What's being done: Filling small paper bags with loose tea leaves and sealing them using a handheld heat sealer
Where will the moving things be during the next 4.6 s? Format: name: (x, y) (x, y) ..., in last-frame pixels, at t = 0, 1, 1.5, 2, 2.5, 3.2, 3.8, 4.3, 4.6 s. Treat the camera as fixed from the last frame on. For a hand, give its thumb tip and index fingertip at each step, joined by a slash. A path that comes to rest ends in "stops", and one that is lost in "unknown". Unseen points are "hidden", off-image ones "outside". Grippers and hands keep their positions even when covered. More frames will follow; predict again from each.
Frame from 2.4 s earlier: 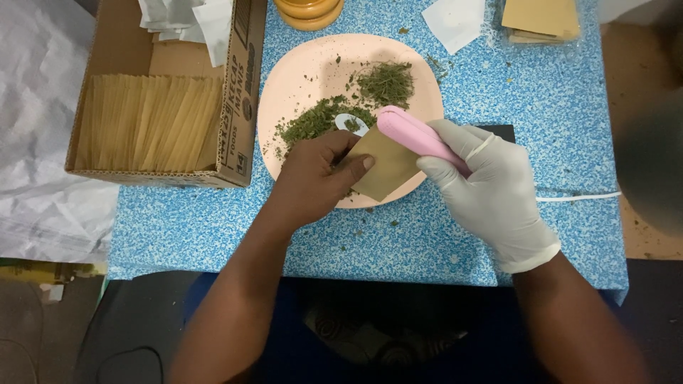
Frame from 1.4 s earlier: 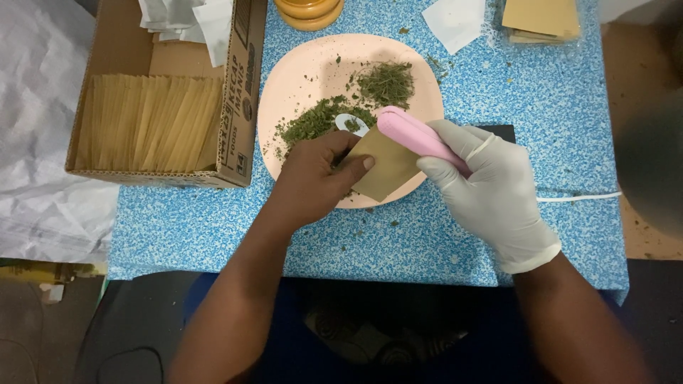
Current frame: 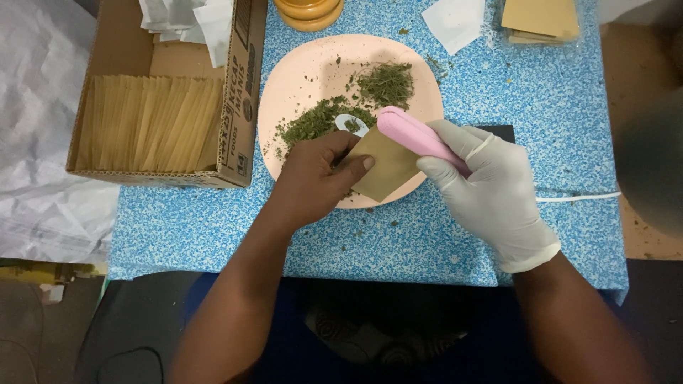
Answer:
pink handheld heat sealer: (434, 144) (434, 145) (428, 155) (555, 87) (541, 98) stops
brown paper pouch: (383, 163) (384, 164) (378, 170) (375, 153) (362, 148) (361, 151) (348, 170) (149, 15) (132, 25)
left hand: (367, 160)/(369, 161) (367, 161)/(372, 154) (366, 158)/(367, 157) (357, 143)/(360, 143) (347, 135)/(350, 112) (337, 126)/(331, 107) (304, 142)/(332, 126) outside (89, 11)/(76, 6)
right hand: (425, 158)/(422, 127) (426, 157)/(419, 128) (415, 164)/(411, 133) (547, 100)/(553, 59) (526, 101)/(566, 78) (375, 170)/(383, 142) (395, 177)/(380, 141) (328, 100)/(317, 91) (164, 26)/outside

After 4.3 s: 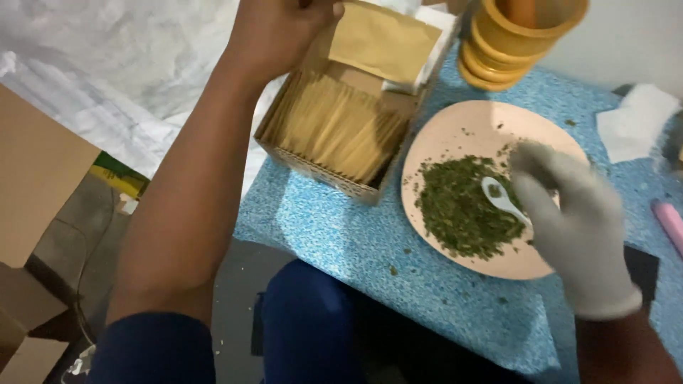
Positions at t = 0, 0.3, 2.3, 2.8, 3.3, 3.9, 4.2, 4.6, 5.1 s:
brown paper pouch: (384, 41) (364, 42) hidden hidden hidden hidden hidden hidden hidden
white tea bag: hidden hidden hidden hidden outside (567, 176) (517, 176) (519, 186) (512, 194)
left hand: (335, 3)/(317, 0) (327, 15)/(322, 9) unknown
right hand: (521, 174)/(510, 161) (403, 58)/(399, 9) (422, 6)/(429, 19) (423, 5)/(432, 23) outside/(517, 7) (601, 200)/(631, 147) outside (673, 299)/(663, 266) (657, 317)/(648, 280)

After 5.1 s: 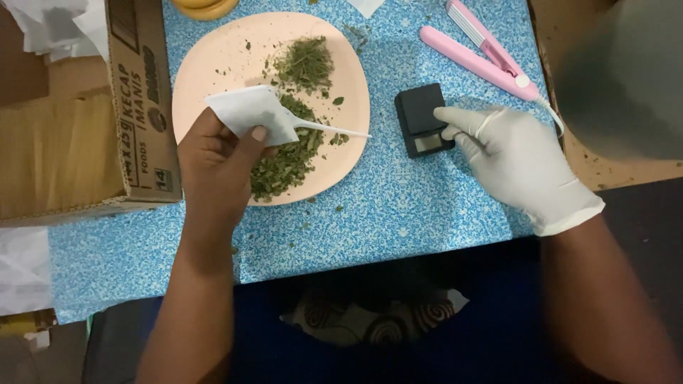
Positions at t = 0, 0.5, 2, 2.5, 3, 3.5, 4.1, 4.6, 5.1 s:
white tea bag: (254, 115) (256, 116) (256, 116) (257, 117) (258, 117) (259, 118) (267, 117) (352, 147) (356, 151)
left hand: (262, 129)/(253, 98) (265, 131)/(255, 99) (264, 132)/(256, 102) (265, 133)/(257, 102) (267, 134)/(259, 105) (267, 134)/(261, 106) (280, 136)/(273, 107) (353, 164)/(353, 133) (361, 169)/(358, 138)
right hand: (458, 138)/(437, 111) (458, 132)/(438, 112) (483, 104)/(472, 68) (481, 103)/(470, 73) (482, 104)/(472, 71) (482, 105)/(471, 71) (468, 107)/(458, 74) (380, 144)/(372, 118) (382, 149)/(372, 133)

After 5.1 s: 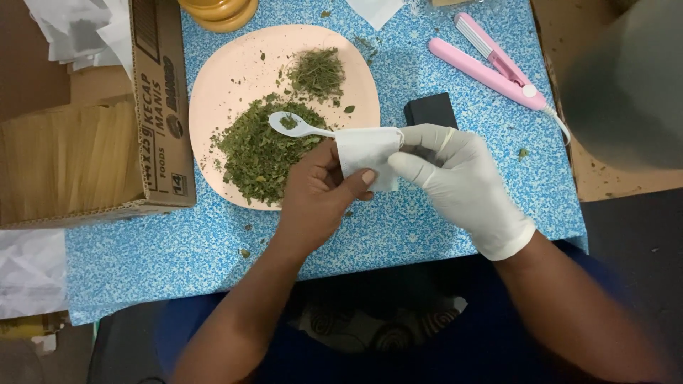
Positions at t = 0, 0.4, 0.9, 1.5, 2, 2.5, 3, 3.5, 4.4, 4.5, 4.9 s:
white tea bag: (368, 158) (447, 105) (440, 105) stops
left hand: (373, 175)/(370, 145) (343, 164)/(340, 144) (323, 160)/(321, 142) (325, 162)/(323, 144) (328, 163)/(327, 146) (332, 164)/(332, 151) stops
right hand: (394, 156)/(384, 140) (464, 93)/(454, 93) (458, 94)/(453, 83) (460, 93)/(466, 75) (495, 73)/(493, 63) (517, 70)/(506, 62) stops

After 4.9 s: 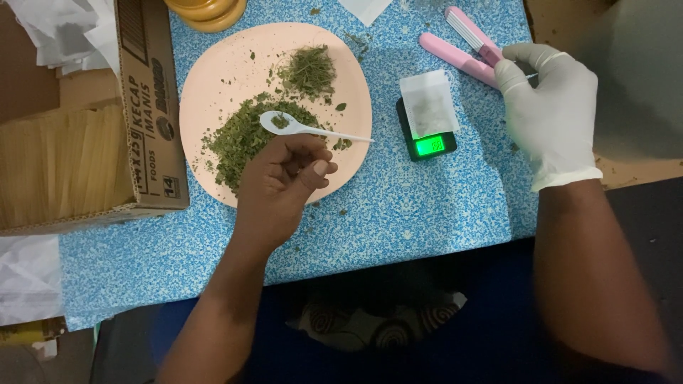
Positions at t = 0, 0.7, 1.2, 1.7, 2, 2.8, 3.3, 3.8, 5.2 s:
white tea bag: (429, 105) (429, 105) (429, 105) (428, 105) (429, 103) (267, 129) (226, 124) (214, 131) (249, 130)
white plastic spoon: (306, 129) (306, 129) (306, 129) (306, 129) (306, 129) (301, 130) (298, 130) (299, 120) (293, 103)
left hand: (325, 163)/(324, 151) (323, 165)/(322, 148) (326, 166)/(323, 148) (319, 161)/(318, 145) (317, 159)/(316, 147) (263, 134)/(259, 105) (191, 117)/(207, 121) (174, 117)/(199, 131) (248, 157)/(227, 97)
right hand: (507, 63)/(494, 57) (508, 63)/(495, 55) (483, 60)/(466, 62) (442, 68)/(427, 42) (448, 65)/(426, 42) (285, 107)/(274, 68) (326, 134)/(332, 113) (338, 122)/(338, 113) (354, 97)/(325, 79)

